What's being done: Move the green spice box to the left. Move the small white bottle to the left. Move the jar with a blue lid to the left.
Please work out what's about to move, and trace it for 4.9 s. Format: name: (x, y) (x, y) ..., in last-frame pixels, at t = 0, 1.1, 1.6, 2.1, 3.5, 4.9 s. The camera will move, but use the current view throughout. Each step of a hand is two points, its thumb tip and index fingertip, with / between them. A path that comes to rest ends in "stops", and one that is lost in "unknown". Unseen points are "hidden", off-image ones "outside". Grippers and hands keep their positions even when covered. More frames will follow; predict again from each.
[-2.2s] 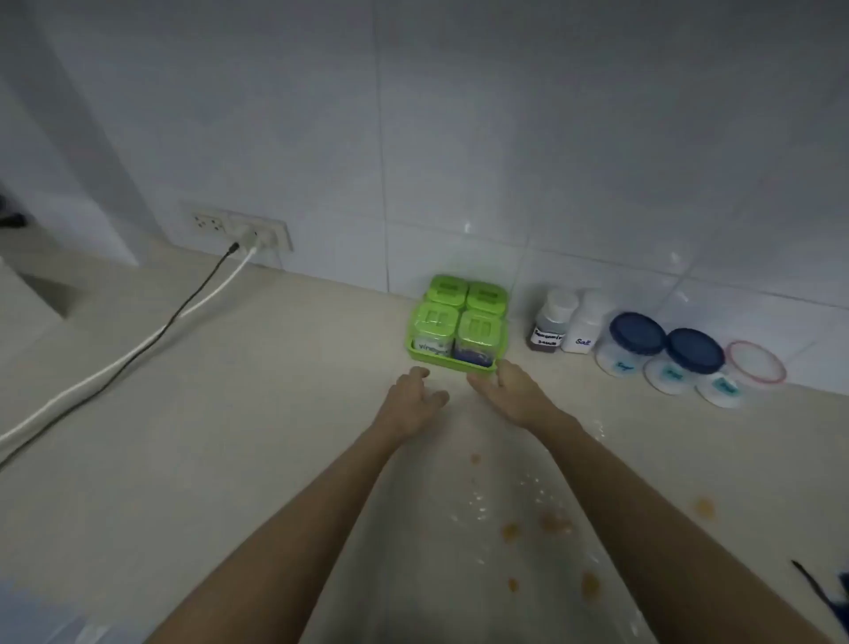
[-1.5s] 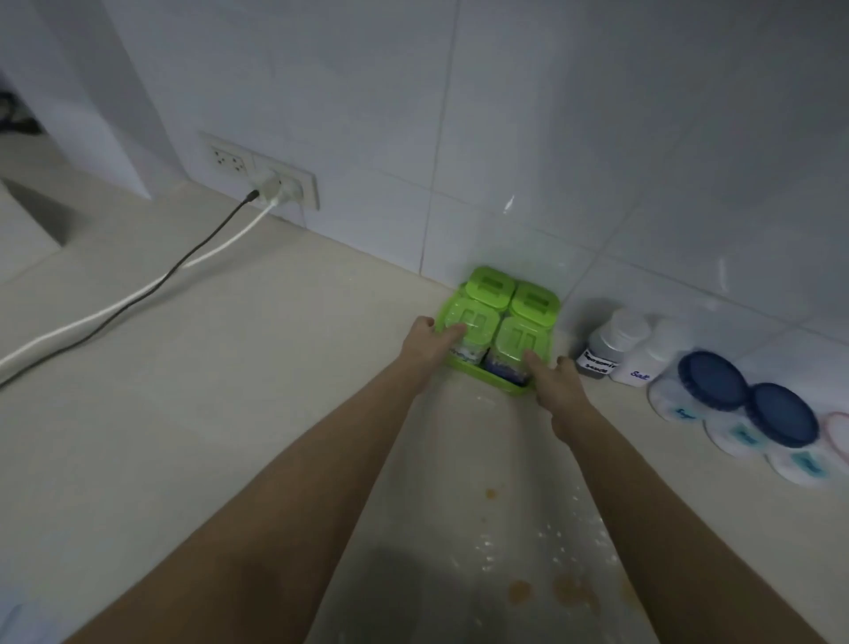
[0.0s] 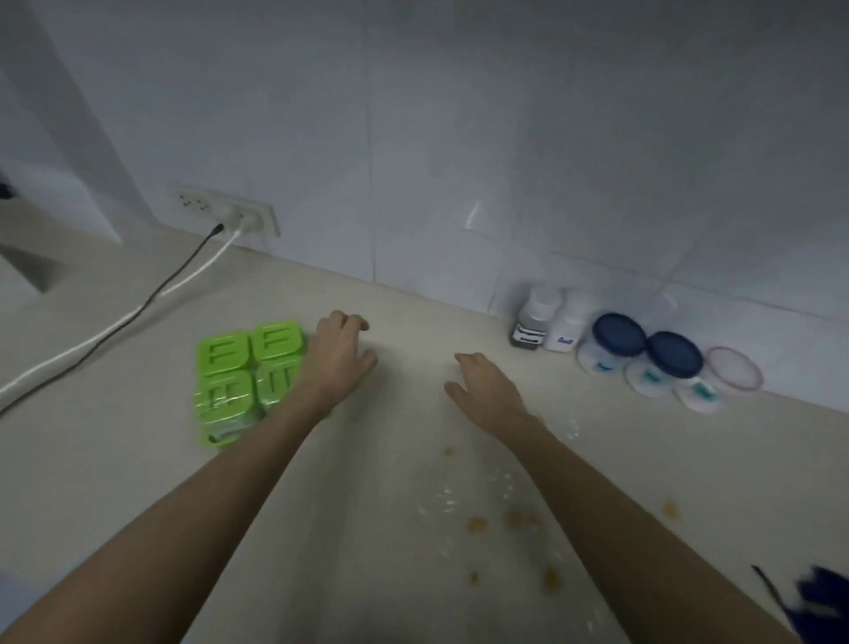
small bottle with dark contents: (535, 319) (532, 328) (370, 326) (344, 332) (338, 324) (338, 324)
small white salt bottle: (569, 323) (566, 329) (413, 329) (377, 329) (380, 321) (380, 321)
jar with blue lid: (612, 344) (612, 344) (612, 344) (612, 344) (614, 344) (357, 369)
jar with blue lid: (665, 363) (665, 363) (665, 363) (665, 363) (664, 358) (407, 361)
left hand: (368, 355)/(360, 330) (532, 322)/(529, 295) (371, 325)/(372, 291) (350, 329)/(347, 292) (636, 363)/(616, 314) (378, 390)/(348, 358)
right hand: (449, 380)/(459, 355) (569, 329)/(576, 302) (419, 328)/(423, 299) (374, 326)/(382, 282) (667, 375)/(677, 328) (404, 387)/(411, 334)

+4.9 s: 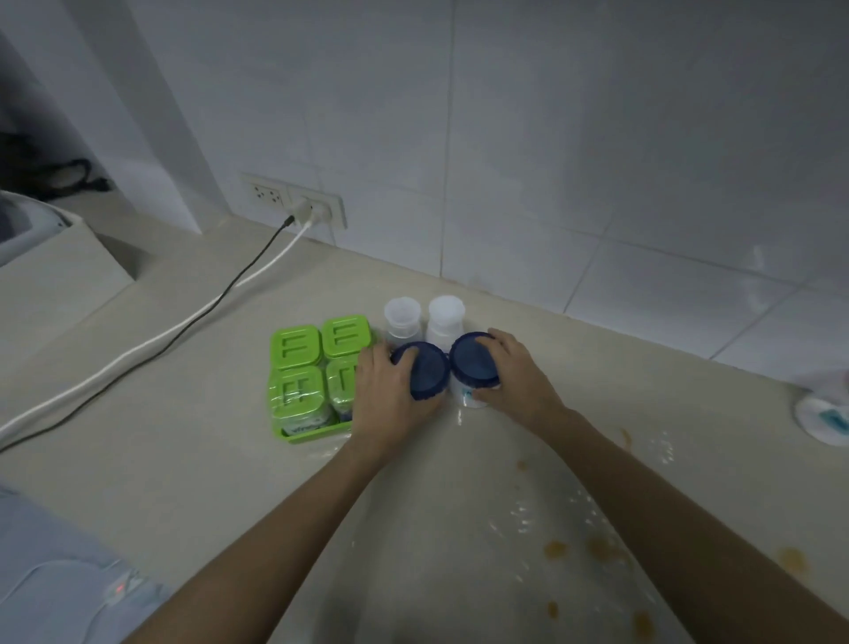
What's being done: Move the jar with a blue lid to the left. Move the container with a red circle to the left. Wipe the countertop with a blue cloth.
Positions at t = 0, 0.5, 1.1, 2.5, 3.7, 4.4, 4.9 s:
clear container with red rim: (825, 414) (825, 414) (818, 406) (434, 420) (430, 428) stops
left hand: (445, 397)/(414, 361) (616, 465)/(589, 443) (809, 461)/(761, 424) (404, 505)/(393, 480) outside outside outside/(560, 594)
right hand: (471, 394)/(480, 338) (653, 458)/(665, 432) (842, 430)/outside (421, 465)/(446, 418) outside outside outside/(735, 615)

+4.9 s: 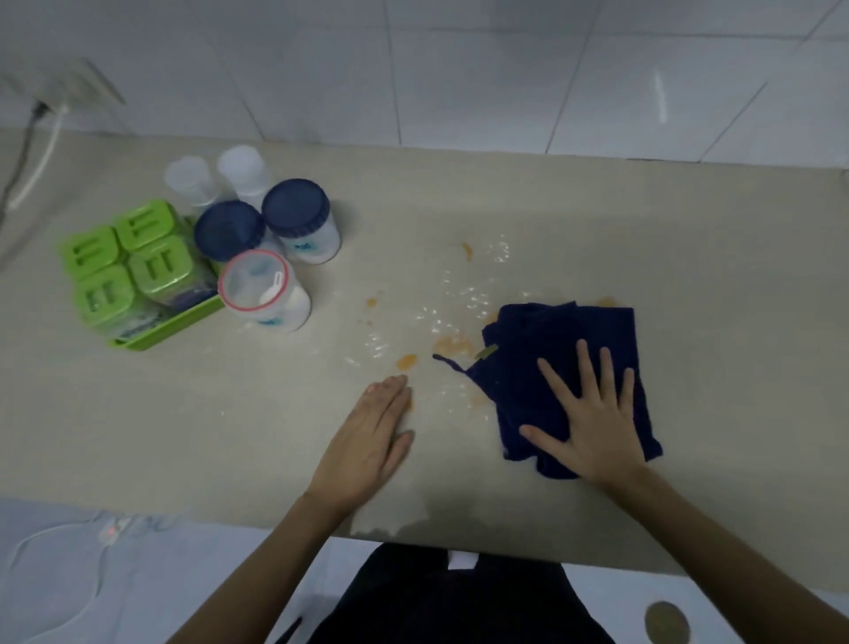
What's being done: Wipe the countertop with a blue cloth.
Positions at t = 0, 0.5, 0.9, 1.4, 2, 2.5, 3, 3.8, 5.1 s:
dark blue cloth: (568, 385) (430, 357) (372, 338) (393, 380) (400, 379) (549, 359) (621, 333) (521, 291) (547, 337)
left hand: (411, 430)/(405, 388) (323, 393)/(313, 355) (312, 389)/(302, 350) (302, 382)/(293, 346) (362, 386)/(356, 349) (421, 379)/(410, 338) (450, 381)/(445, 348) (450, 348)/(429, 313) (450, 346)/(424, 316)
right hand: (520, 425)/(544, 357) (424, 383)/(413, 344) (340, 365)/(338, 328) (368, 409)/(350, 368) (369, 412)/(356, 370) (504, 373)/(518, 339) (610, 342)/(608, 313) (498, 304)/(493, 269) (551, 358)/(544, 323)

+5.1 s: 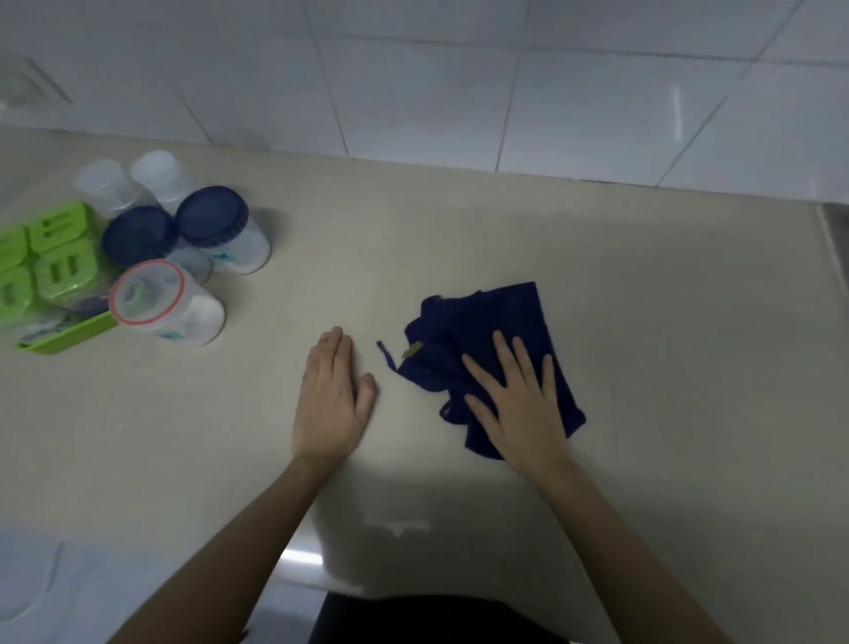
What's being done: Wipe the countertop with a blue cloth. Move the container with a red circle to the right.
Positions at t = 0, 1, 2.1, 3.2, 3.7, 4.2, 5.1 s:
clear container with red rim: (165, 303) (165, 303) (165, 303) (165, 303) (175, 303) (369, 277) (627, 221)
dark blue cloth: (491, 367) (551, 400) (565, 467) (623, 437) stops
left hand: (366, 374)/(345, 338) (366, 379)/(345, 344) (360, 380)/(345, 348) (211, 413)/(203, 390) (185, 398)/(177, 375) (289, 385)/(284, 358) (538, 297)/(519, 271)
right hand: (473, 394)/(473, 354) (502, 420)/(525, 381) (543, 495)/(553, 454) (254, 387)/(270, 334) (133, 345)/(167, 280) (322, 306)/(369, 248) (623, 231)/(672, 178)

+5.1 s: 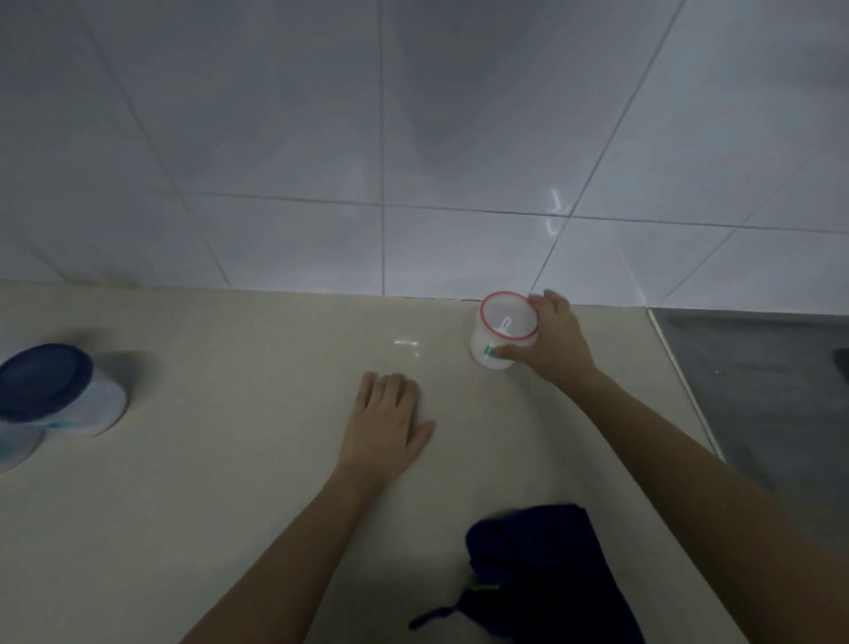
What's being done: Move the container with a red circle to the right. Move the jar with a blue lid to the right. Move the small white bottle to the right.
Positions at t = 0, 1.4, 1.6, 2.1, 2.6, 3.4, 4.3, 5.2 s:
small white salt bottle: outside outside outside outside outside outside outside (66, 364)
jar with blue lid: (13, 446) (13, 446) outside (9, 415) (304, 394) (402, 296) (427, 293) (427, 293)
jar with blue lid: (60, 389) (60, 389) (59, 392) (78, 382) (374, 350) (451, 295) (470, 299) (470, 299)
clear container with red rim: (504, 329) (509, 305) stops
left hand: (428, 422)/(408, 394) outside outside outside (289, 433)/(273, 367) (421, 308)/(392, 270) (157, 395)/(139, 340) outside
right hand: (492, 354)/(525, 303) (158, 452)/(159, 387) (57, 439)/(13, 362) (37, 423)/(29, 371) (361, 382)/(366, 331) (455, 321)/(458, 284) (247, 379)/(241, 333) (10, 365)/outside

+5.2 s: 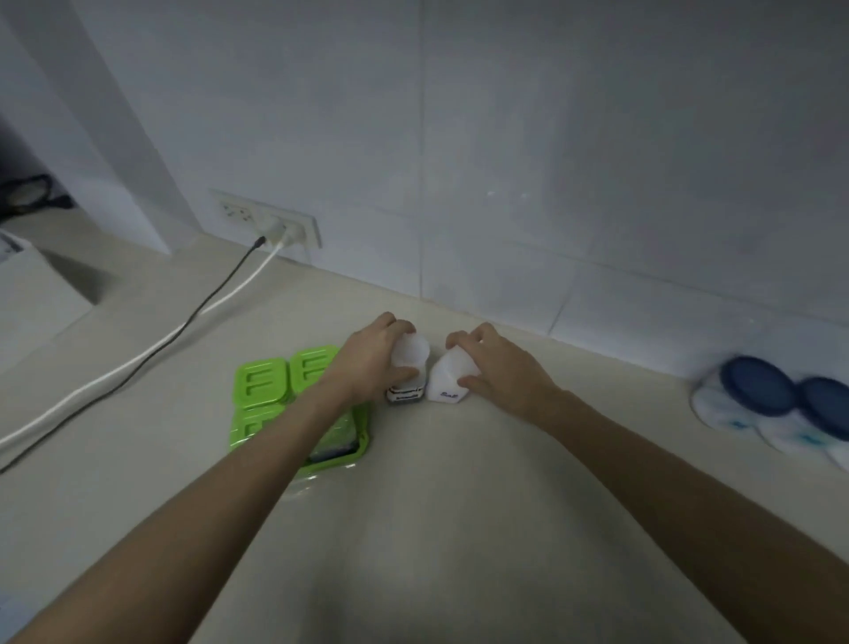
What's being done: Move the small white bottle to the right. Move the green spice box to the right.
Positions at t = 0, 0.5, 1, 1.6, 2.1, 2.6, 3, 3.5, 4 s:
green spice box tray: (292, 405) (292, 405) (292, 405) (292, 405) (310, 405) (455, 404) (552, 387) (551, 369) (563, 362)
small bottle with dark contents: (410, 369) (608, 383) (659, 365) stops
small white salt bottle: (451, 374) (644, 391) (675, 372) (697, 370) stops
left hand: (416, 368)/(412, 329) (636, 381)/(637, 343) (678, 359)/(687, 322) (476, 424)/(475, 400) (280, 438)/(247, 405) (438, 429)/(415, 391) (530, 388)/(518, 356) (530, 394)/(533, 372) (535, 385)/(552, 356)
right hand: (463, 377)/(451, 342) (685, 394)/(680, 358) (724, 377)/(730, 335) (570, 454)/(567, 423) (327, 426)/(341, 439) (488, 440)/(492, 458) (586, 422)/(600, 395) (585, 434)/(589, 392) (595, 419)/(600, 378)

